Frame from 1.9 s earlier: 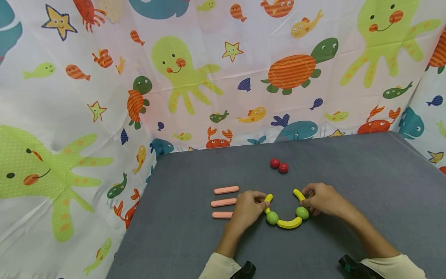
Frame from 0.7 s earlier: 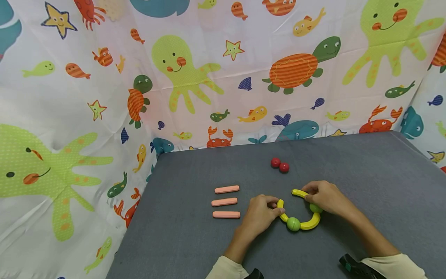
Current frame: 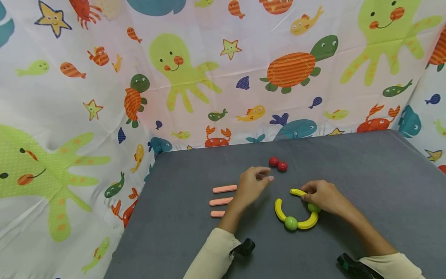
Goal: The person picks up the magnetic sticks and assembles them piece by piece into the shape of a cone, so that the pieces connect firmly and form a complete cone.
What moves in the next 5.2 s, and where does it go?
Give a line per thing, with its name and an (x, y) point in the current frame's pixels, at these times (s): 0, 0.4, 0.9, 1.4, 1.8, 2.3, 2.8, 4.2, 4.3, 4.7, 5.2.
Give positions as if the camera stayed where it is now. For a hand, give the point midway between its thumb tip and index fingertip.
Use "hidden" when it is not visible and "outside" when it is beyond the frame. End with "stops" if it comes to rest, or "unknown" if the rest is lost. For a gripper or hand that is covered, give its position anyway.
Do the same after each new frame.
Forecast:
red magnetic ball: (274, 162) (274, 162) (274, 161) (273, 161) (271, 162) (270, 162) (271, 159) (280, 186) (281, 187) (282, 190) (286, 191)
left hand: (273, 173) (270, 157) (276, 159) (275, 160) (273, 160) (272, 158) (275, 158) (284, 184) (284, 186) (285, 188) (288, 189)

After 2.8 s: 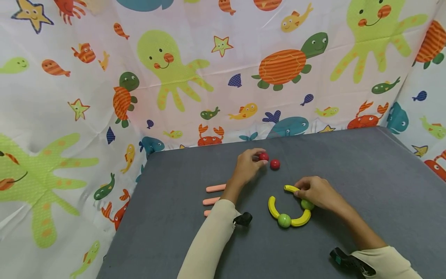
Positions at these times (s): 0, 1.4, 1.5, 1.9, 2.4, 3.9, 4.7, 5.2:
red magnetic ball: (263, 157) (273, 184) (274, 185) (275, 187) (278, 188) stops
left hand: (267, 156) (276, 182) (277, 184) (277, 186) (281, 186) (274, 195) stops

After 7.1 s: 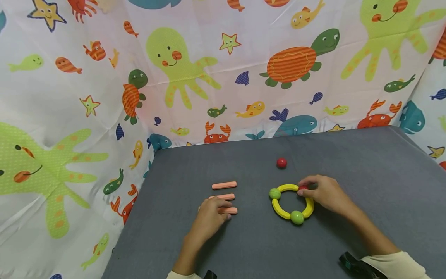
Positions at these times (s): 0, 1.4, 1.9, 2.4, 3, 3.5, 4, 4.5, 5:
curved chain of yellow magnetic sticks and green balls: (280, 210) (272, 198) stops
red magnetic ball: (303, 188) (306, 198) stops
pink magnetic stick: (227, 211) (239, 185) (253, 175) (265, 171) (277, 171) (280, 173) stops
left hand: (234, 209) (242, 185) (256, 179) (269, 175) (279, 173) (282, 175) (282, 176) (268, 182) (240, 188)
right hand: (299, 189) (304, 196) stops

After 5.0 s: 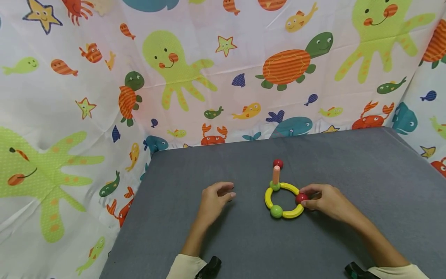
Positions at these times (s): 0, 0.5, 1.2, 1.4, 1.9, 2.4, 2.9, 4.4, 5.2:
curved chain of yellow magnetic sticks and green balls: (268, 198) (268, 198) (269, 196) (271, 193) (269, 188) (267, 184) (266, 183) (268, 182) (270, 182)
red magnetic ball: (302, 199) (302, 199) (303, 198) (305, 197) (302, 199) (294, 202) (289, 205) (286, 206) (284, 208)
pink magnetic stick: (220, 199) (222, 198) (222, 193) (220, 189) (227, 185) (237, 183) (249, 181) (259, 184) (259, 182)
left hand: (236, 189) (224, 196) (223, 192) (222, 188) (231, 188) (241, 188) (253, 185) (260, 191) (260, 189)
right hand: (300, 197) (300, 197) (301, 196) (302, 194) (298, 195) (295, 200) (289, 202) (286, 181) (283, 180)

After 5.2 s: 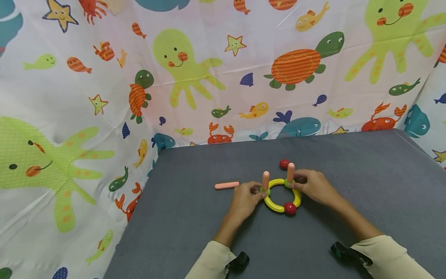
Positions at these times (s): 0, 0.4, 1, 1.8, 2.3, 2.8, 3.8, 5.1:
curved chain of yellow magnetic sticks and green balls: (277, 182) (285, 184) (293, 187) stops
red magnetic ball: (290, 208) (281, 210) (268, 200) (265, 197) stops
pink magnetic stick: (291, 173) (300, 181) (299, 192) (295, 194) stops
pink magnetic stick: (266, 181) (271, 175) (282, 171) stops
pink magnetic stick: (226, 185) (226, 185) (226, 185) (226, 185) (226, 185) (226, 185) (232, 183) (267, 186)
left hand: (266, 189) (270, 183) (281, 179) (275, 174) (250, 176) (232, 179) (231, 183) (269, 188)
right hand: (290, 181) (298, 190) (298, 203) (295, 207) stops

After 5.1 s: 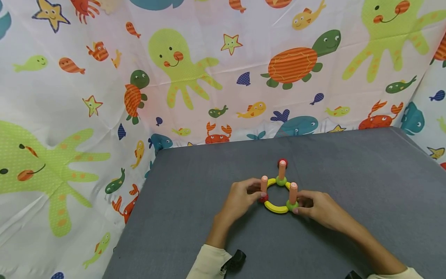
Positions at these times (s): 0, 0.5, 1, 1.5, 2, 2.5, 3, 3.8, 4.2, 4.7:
right hand: (293, 206) (295, 200) (295, 173) (286, 160) (283, 162) (284, 163) (288, 162) (287, 158) (283, 161) (279, 167)

